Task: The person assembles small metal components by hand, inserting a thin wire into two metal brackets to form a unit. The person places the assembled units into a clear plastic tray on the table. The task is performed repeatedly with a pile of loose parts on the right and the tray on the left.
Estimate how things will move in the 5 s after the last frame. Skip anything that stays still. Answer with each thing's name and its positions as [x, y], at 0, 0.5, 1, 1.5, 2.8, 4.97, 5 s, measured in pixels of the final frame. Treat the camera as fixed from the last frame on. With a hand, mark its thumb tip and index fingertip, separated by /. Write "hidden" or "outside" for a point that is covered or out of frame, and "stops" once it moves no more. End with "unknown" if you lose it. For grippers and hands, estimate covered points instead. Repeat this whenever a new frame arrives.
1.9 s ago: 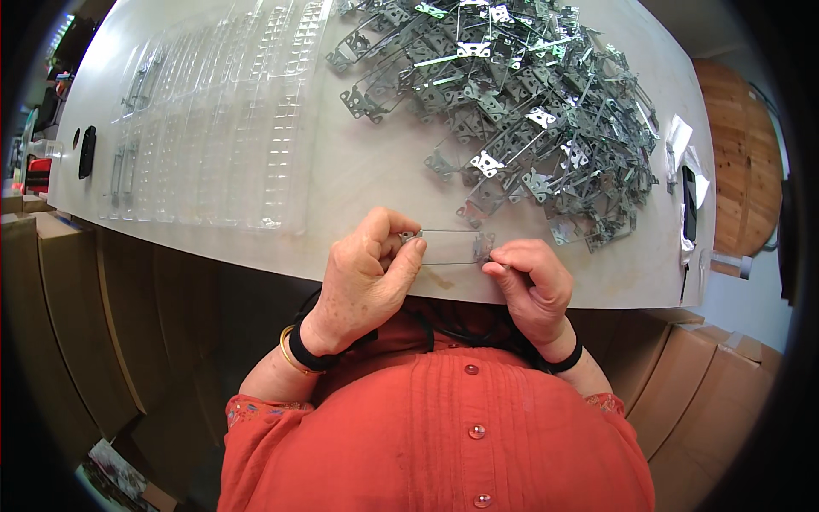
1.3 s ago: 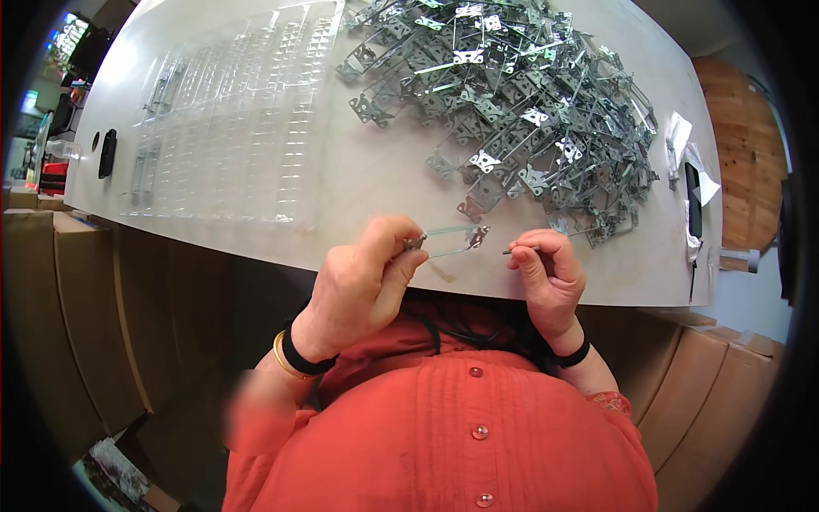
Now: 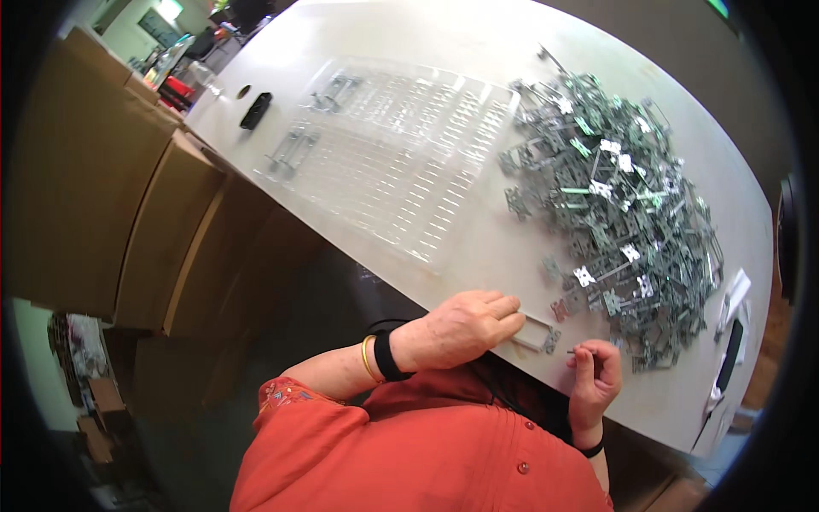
rectangular metal frame bracket: [527, 333] [462, 234] [305, 152] [312, 155] [319, 160] stops
left hand: [497, 331]/[513, 320] [416, 249]/[433, 237] [285, 168]/[291, 162] [296, 170]/[300, 165] [305, 180]/[308, 174] [448, 247]/[458, 233] [458, 252]/[468, 238]
right hand: [579, 351]/[582, 351] [585, 346]/[586, 348] [587, 344]/[589, 346] [588, 343]/[590, 347] [591, 340]/[592, 344] [565, 357]/[571, 356] [564, 358]/[571, 356]

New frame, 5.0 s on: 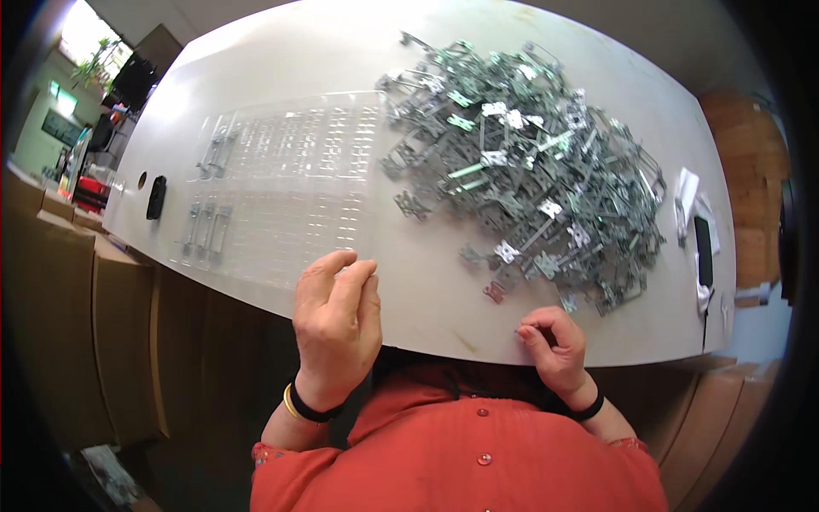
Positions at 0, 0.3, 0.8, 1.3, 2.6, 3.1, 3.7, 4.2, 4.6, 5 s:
rectangular metal frame bracket: hidden hidden hidden [601, 220] [440, 306] [446, 317] [454, 328] [456, 321] [451, 310] [453, 312]
thin metal pin tool: [522, 332] [532, 335] [531, 344] [527, 349] [533, 335] [520, 329] [514, 329] [515, 329] [518, 329] [509, 329]
left hand: [365, 279]/[368, 264] [447, 284]/[453, 271] [547, 254]/[555, 242] [580, 226]/[586, 212] [413, 302]/[408, 281] [424, 356]/[430, 302] [420, 362]/[440, 329] [427, 339]/[437, 320] [423, 315]/[429, 296] [434, 329]/[433, 295]
right hand: [522, 331]/[528, 327] [525, 339]/[532, 335] [525, 348]/[534, 342] [522, 356]/[532, 350] [528, 338]/[535, 332] [512, 336]/[520, 332] [507, 334]/[516, 328] [508, 335]/[516, 328] [508, 336]/[518, 327] [504, 334]/[512, 326]

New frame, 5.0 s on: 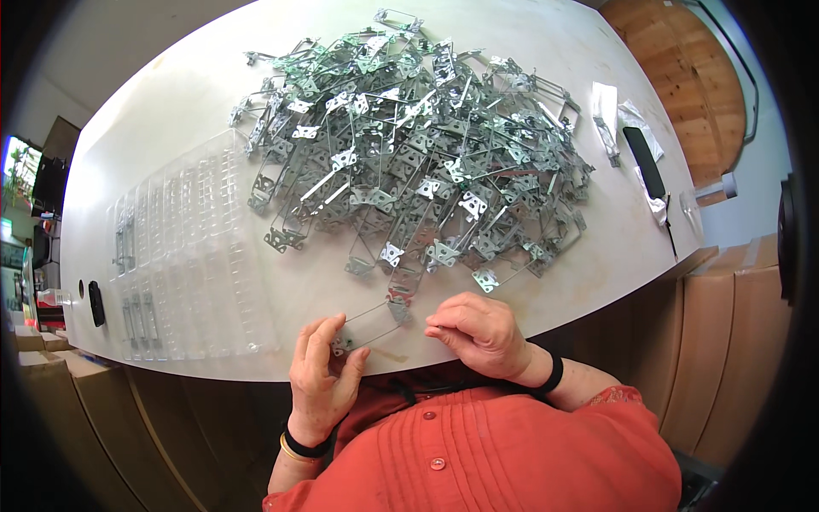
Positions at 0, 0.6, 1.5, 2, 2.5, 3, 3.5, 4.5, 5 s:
rectangular metal frame bracket: [370, 326] [381, 334] [392, 335] stops
thin metal pin tool: [434, 326] [445, 319] [428, 305] [429, 306] [429, 306] [426, 306] [427, 305] [431, 320] [432, 321]
left hand: [359, 349]/[341, 318] [371, 355]/[359, 322] [381, 356]/[372, 326] [382, 355]/[373, 326] [382, 355]/[373, 327] [382, 355]/[373, 327] [381, 355]/[372, 326] stops
right hand: [431, 332]/[434, 324] [446, 324]/[441, 312] [435, 309]/[428, 299] [431, 311]/[431, 300] [430, 314]/[433, 302] [432, 310]/[428, 300] [432, 310]/[430, 301] [432, 325]/[432, 315] [430, 325]/[432, 315]

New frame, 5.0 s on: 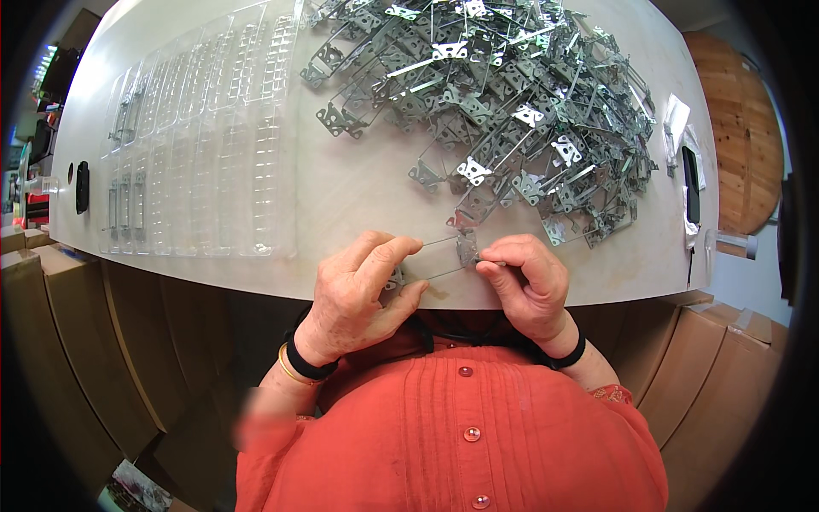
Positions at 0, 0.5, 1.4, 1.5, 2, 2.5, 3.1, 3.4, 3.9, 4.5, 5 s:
rectangular metal frame bracket: [433, 260] [433, 260] [431, 271] [430, 271] [426, 277] [441, 281] [443, 278] [436, 277] [441, 279] stops
thin metal pin tool: [485, 261] [485, 260] [473, 269] [471, 273] [462, 296] [481, 274] [484, 263] stops
left hand: [412, 282]/[416, 244] [412, 282]/[416, 245] [406, 279]/[421, 243] [404, 271]/[419, 239] [405, 255]/[419, 228] [431, 259]/[439, 237] [450, 288]/[446, 238] [437, 286]/[443, 240] [438, 287]/[450, 249] [442, 284]/[457, 248] [441, 284]/[459, 248]
right hand: [480, 265]/[489, 254] [480, 264]/[487, 255] [474, 277]/[482, 271] [472, 281]/[480, 275] [464, 303]/[472, 296] [478, 282]/[482, 270] [484, 272]/[484, 259] stops

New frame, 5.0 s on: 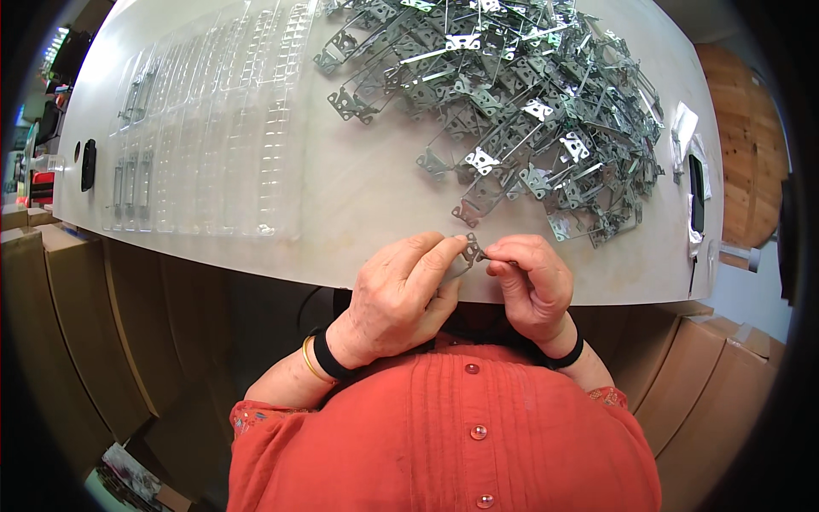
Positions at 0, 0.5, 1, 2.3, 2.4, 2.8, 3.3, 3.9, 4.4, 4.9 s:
right hand: [487, 263]/[493, 251] [482, 265]/[494, 253] [480, 267]/[494, 254] [482, 253]/[491, 240] [482, 251]/[491, 241] [482, 252]/[489, 238] [480, 254]/[487, 240] [476, 256]/[486, 242] [482, 254]/[486, 242] [492, 244]/[489, 234]

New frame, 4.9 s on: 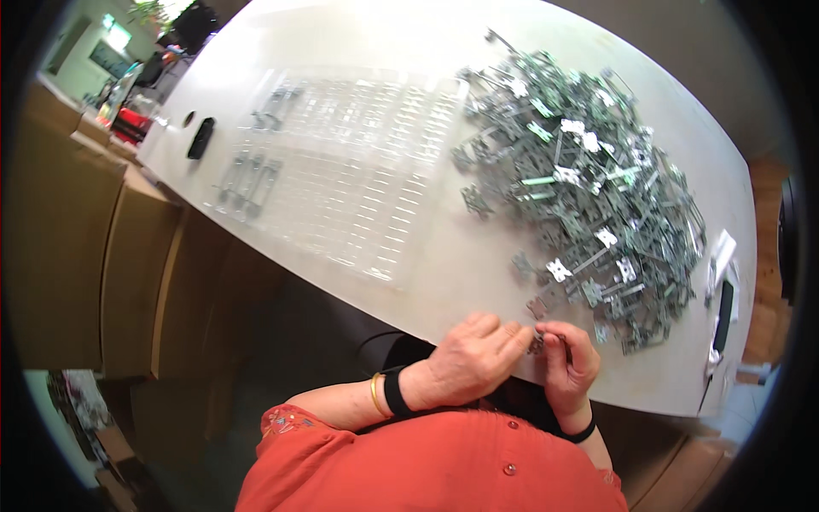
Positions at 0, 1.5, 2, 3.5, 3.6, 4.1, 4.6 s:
rectangular metal frame bracket: [518, 346] [520, 333] [515, 328] [508, 347] [497, 339] [483, 321] [492, 305]
thin metal pin tool: [541, 333] [557, 318] stops
left hand: [511, 351]/[530, 327] [530, 345]/[545, 317] [529, 344]/[544, 317] [516, 352]/[523, 332] [501, 349]/[507, 327] [466, 336]/[478, 301] [466, 318]/[479, 301]
right hand: [546, 335]/[546, 327] [561, 320]/[562, 314] [563, 321]/[563, 315] [574, 319]/[572, 314] stops

